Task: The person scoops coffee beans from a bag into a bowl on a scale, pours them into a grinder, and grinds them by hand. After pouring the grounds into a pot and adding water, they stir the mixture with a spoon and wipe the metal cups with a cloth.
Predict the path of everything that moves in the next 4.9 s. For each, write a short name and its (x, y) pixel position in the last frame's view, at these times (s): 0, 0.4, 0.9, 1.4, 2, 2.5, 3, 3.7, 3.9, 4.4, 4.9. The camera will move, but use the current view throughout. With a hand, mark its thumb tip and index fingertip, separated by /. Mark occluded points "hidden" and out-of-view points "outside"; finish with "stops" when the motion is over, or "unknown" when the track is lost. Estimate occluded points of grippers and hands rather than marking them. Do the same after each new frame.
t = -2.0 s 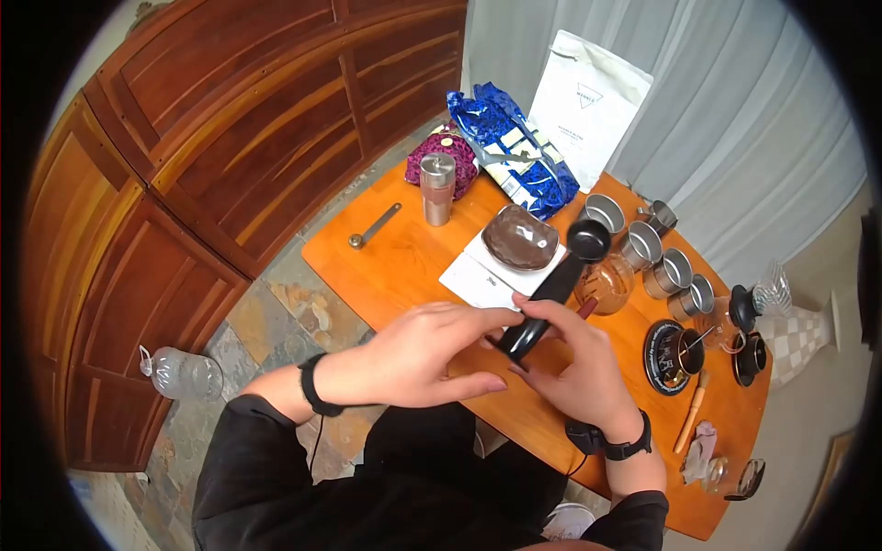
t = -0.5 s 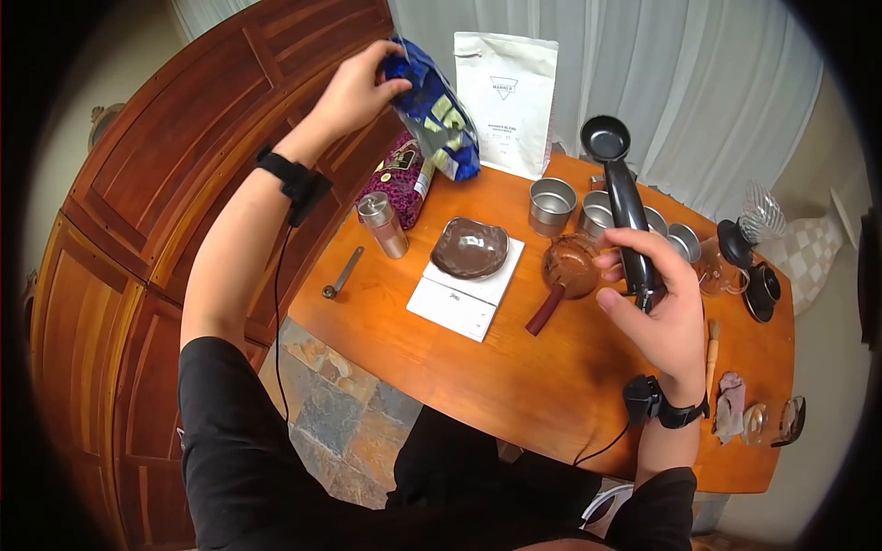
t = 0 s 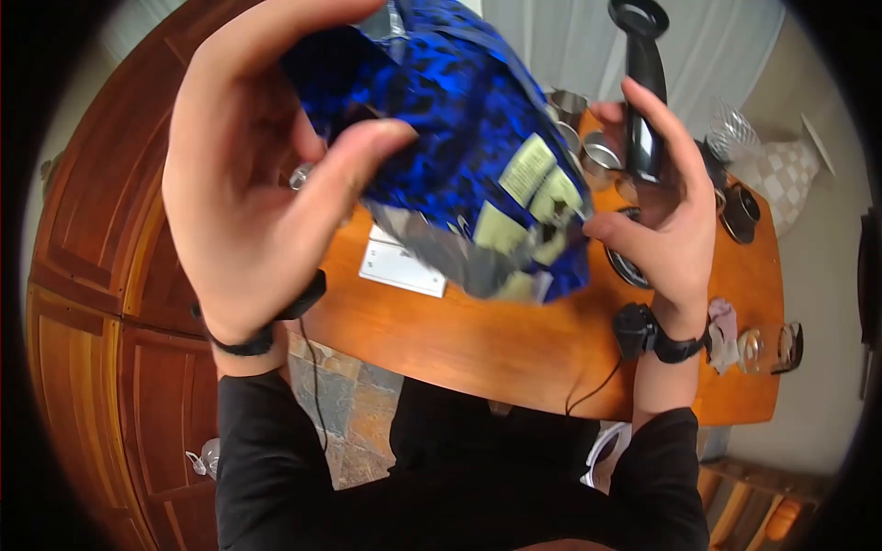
black coffee scoop: (644, 85) (640, 119) (591, 69) (615, 64) (642, 60) (693, 110) (630, 211) (562, 232) (561, 222) (573, 228) (570, 232)
blue foil coffee bean bag: (455, 152) (500, 205) (496, 190) (564, 168) (570, 173) (509, 140) (497, 123) (495, 149) (506, 141) hidden hidden
left hand: (380, 125)/outside (411, 286)/(258, 160) (487, 193)/(312, 15) (523, 122)/outside (532, 180)/(539, 108) (446, 126)/(441, 86) (465, 143)/(464, 69) (467, 187)/(498, 73) (459, 169)/(459, 63) unknown
right hand: (590, 217)/(625, 86) (587, 240)/(632, 83) (575, 263)/(594, 92) (609, 173)/(661, 83) (593, 203)/(634, 96) (701, 220)/(727, 117) (670, 293)/(687, 214) (580, 244)/(592, 196) (561, 244)/(561, 186) (554, 255)/(581, 197) (546, 250)/(575, 195)

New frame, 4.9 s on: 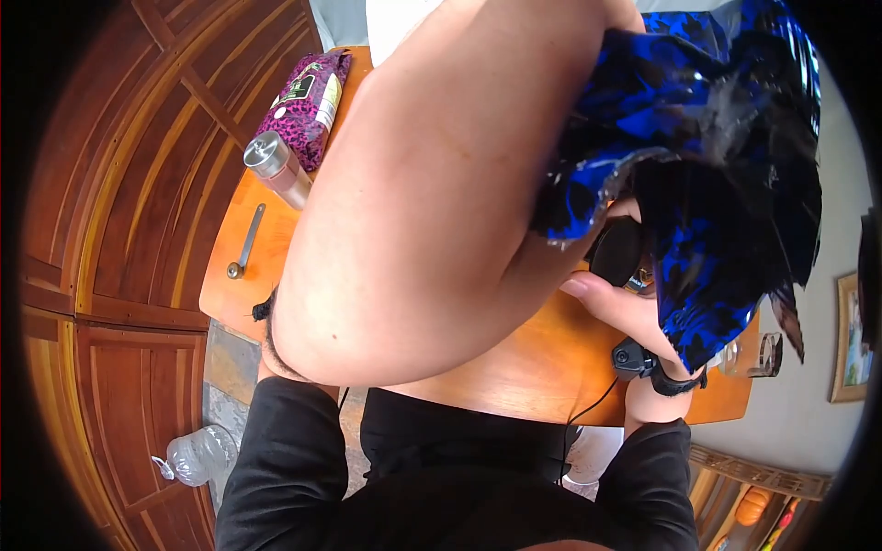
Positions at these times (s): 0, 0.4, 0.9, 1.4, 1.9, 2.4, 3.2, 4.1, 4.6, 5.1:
black coffee scoop: (615, 248) (600, 227) (595, 229) (589, 230) (600, 241) (554, 186) (595, 204) (553, 217) (540, 199) (571, 170)
blue foil coffee bean bag: hidden hidden hidden hidden hidden hidden hidden (679, 147) (636, 135) (577, 106)
right hand: (584, 268)/(623, 203) (603, 276)/(649, 212) (653, 259)/(701, 205) (576, 278)/(606, 225) (599, 277)/(631, 220) (671, 233)/(672, 176) (612, 259)/(626, 208) (558, 262)/(571, 204) (588, 234)/(578, 226) (681, 189)/(670, 169)

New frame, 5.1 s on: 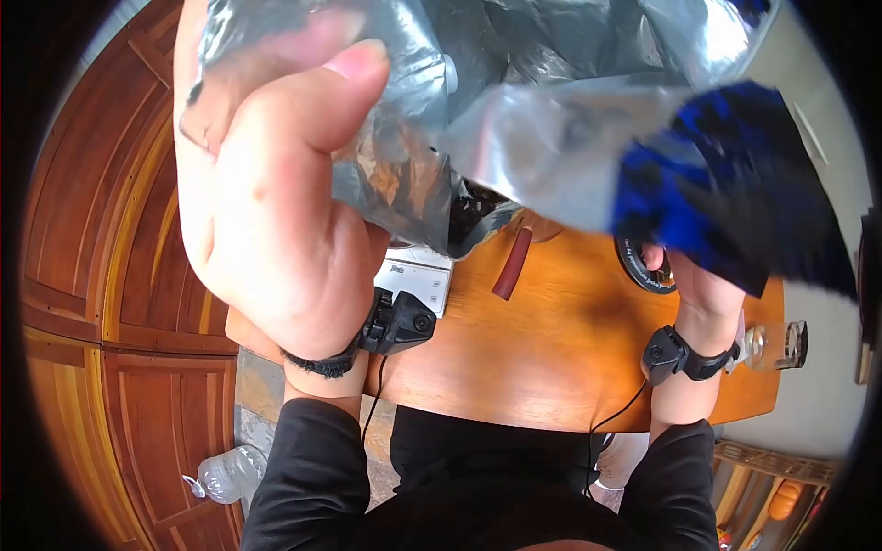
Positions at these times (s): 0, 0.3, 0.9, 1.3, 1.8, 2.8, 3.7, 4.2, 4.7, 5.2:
black coffee scoop: (563, 181) (578, 162) (571, 163) (569, 170) (567, 175) (605, 148) (627, 115) (632, 106) (618, 107) (605, 122)
blue foil coffee bean bag: (537, 124) (498, 99) (494, 100) (490, 103) (492, 108) (430, 39) (284, 69) (316, 86) (305, 113) (363, 174)
left hand: (204, 166)/(234, 79) (276, 127)/(284, 63) (229, 131)/(251, 62) (205, 119)/(233, 36) (240, 115)/(265, 38) (264, 59)/outside (231, 21)/(244, 12) (271, 78)/(278, 59) (242, 126)/(243, 109) (209, 129)/(208, 116)
right hand: (675, 188)/(663, 168) (698, 188)/(678, 154) (680, 232)/(674, 170) (673, 234)/(673, 180) (669, 237)/(670, 188) (733, 148)/(702, 143) (746, 149)/(719, 135) (746, 144)/(720, 134) (734, 143)/(708, 132) (727, 161)/(700, 136)

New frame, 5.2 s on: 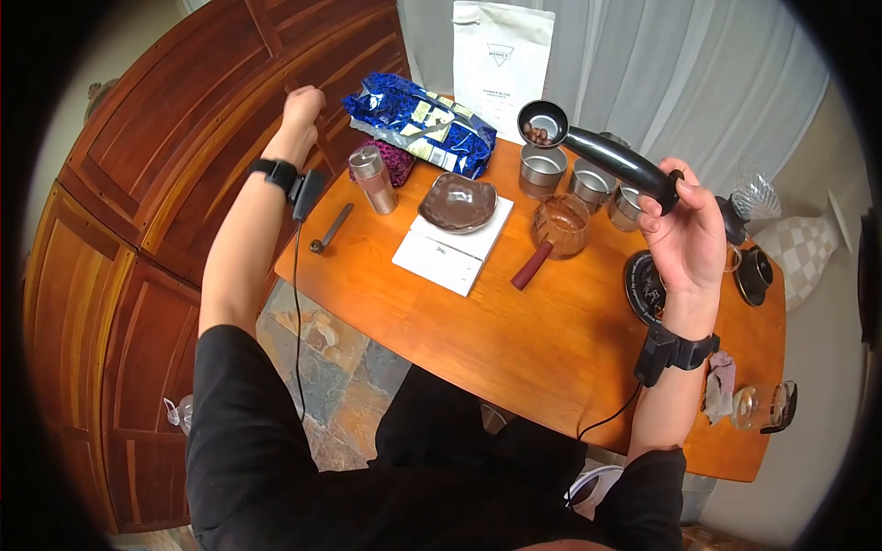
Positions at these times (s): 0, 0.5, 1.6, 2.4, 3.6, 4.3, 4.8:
black coffee scoop: (601, 152) (566, 167) (520, 212) (522, 205) (508, 213) (518, 193) (457, 226)
left hand: (322, 101)/(323, 91) (545, 310)/(554, 311) (544, 353)/(527, 349) (544, 353)/(526, 352) (546, 355)/(528, 354) (553, 355)/(531, 361) (465, 229)/(498, 238)
right hand: (687, 183)/(668, 166) (630, 194)/(621, 176) (536, 249)/(532, 222) (537, 250)/(528, 225) (522, 256)/(512, 232) (568, 212)/(567, 196) (482, 304)/(481, 276)

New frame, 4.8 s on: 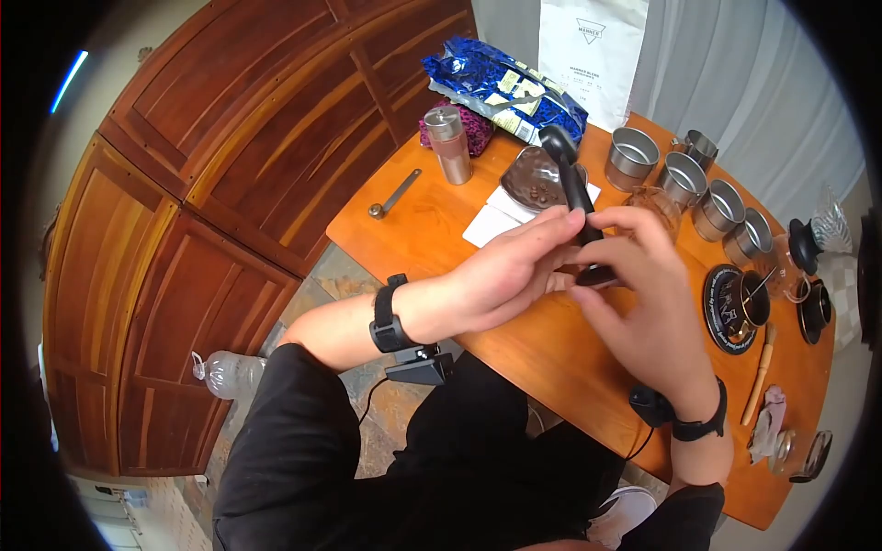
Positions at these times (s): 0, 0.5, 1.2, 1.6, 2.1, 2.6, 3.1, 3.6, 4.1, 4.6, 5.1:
black coffee scoop: (576, 197) (542, 194) (432, 214) (456, 204) (465, 196) (462, 206) stops
steel hand grinder body with brown grip: (451, 149) (451, 149) (451, 149) (451, 149) (451, 149) (451, 149) (452, 148) (561, 203) (712, 343) (690, 371) (674, 361)
round steel grinder lid: (442, 117) (442, 117) (442, 117) (442, 117) (442, 117) (442, 117) (443, 116) (514, 130) (729, 303) (705, 335) (686, 328)
left hand: (571, 206)/(605, 223) (527, 190)/(572, 209) (419, 236)/(405, 229) (445, 223)/(436, 204) (455, 213)/(446, 195) (437, 165)/(421, 151) (464, 144)/(448, 103) (561, 218)/(553, 111) (704, 362)/(751, 297) (611, 282)/(639, 268) (633, 263)/(645, 255)
right hand: (580, 300)/(586, 266) (620, 297)/(622, 242) (656, 279)/(650, 227) (643, 302)/(640, 259) (641, 316)/(634, 273) (624, 326)/(621, 288) (620, 331)/(613, 290) (764, 283)/(718, 227) (744, 374)/(689, 307) (733, 386)/(667, 345) (705, 381)/(654, 335)

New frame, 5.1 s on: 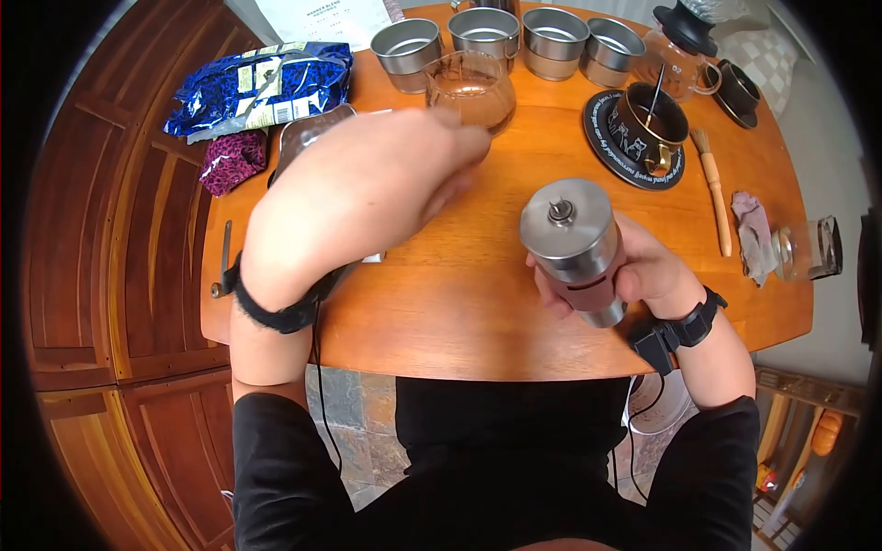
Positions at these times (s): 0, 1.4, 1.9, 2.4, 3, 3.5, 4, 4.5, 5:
steel hand grinder body with brown grip: (582, 262) (557, 255) (589, 237) (599, 180) (594, 184) (587, 205) (572, 227) (565, 248) (548, 271)
round steel grinder lid: (566, 218) (531, 148) (537, 240) (525, 219) (504, 207) (502, 202) (499, 203) (477, 209) (450, 216)
left hand: (440, 177)/(451, 156) (574, 163)/(521, 135) (547, 319)/(519, 172) (545, 262)/(506, 222) (517, 230)/(517, 207) (510, 222)/(514, 200) (484, 209)/(510, 177) (525, 286)/(558, 200) (536, 334)/(547, 252)
right hand: (637, 289)/(533, 244) (561, 319)/(526, 233) (570, 280)/(545, 191) (590, 235)/(573, 149) (595, 234)/(570, 153) (590, 258)/(560, 182) (572, 290)/(539, 205) (566, 318)/(540, 203) (563, 114)/(555, 105)

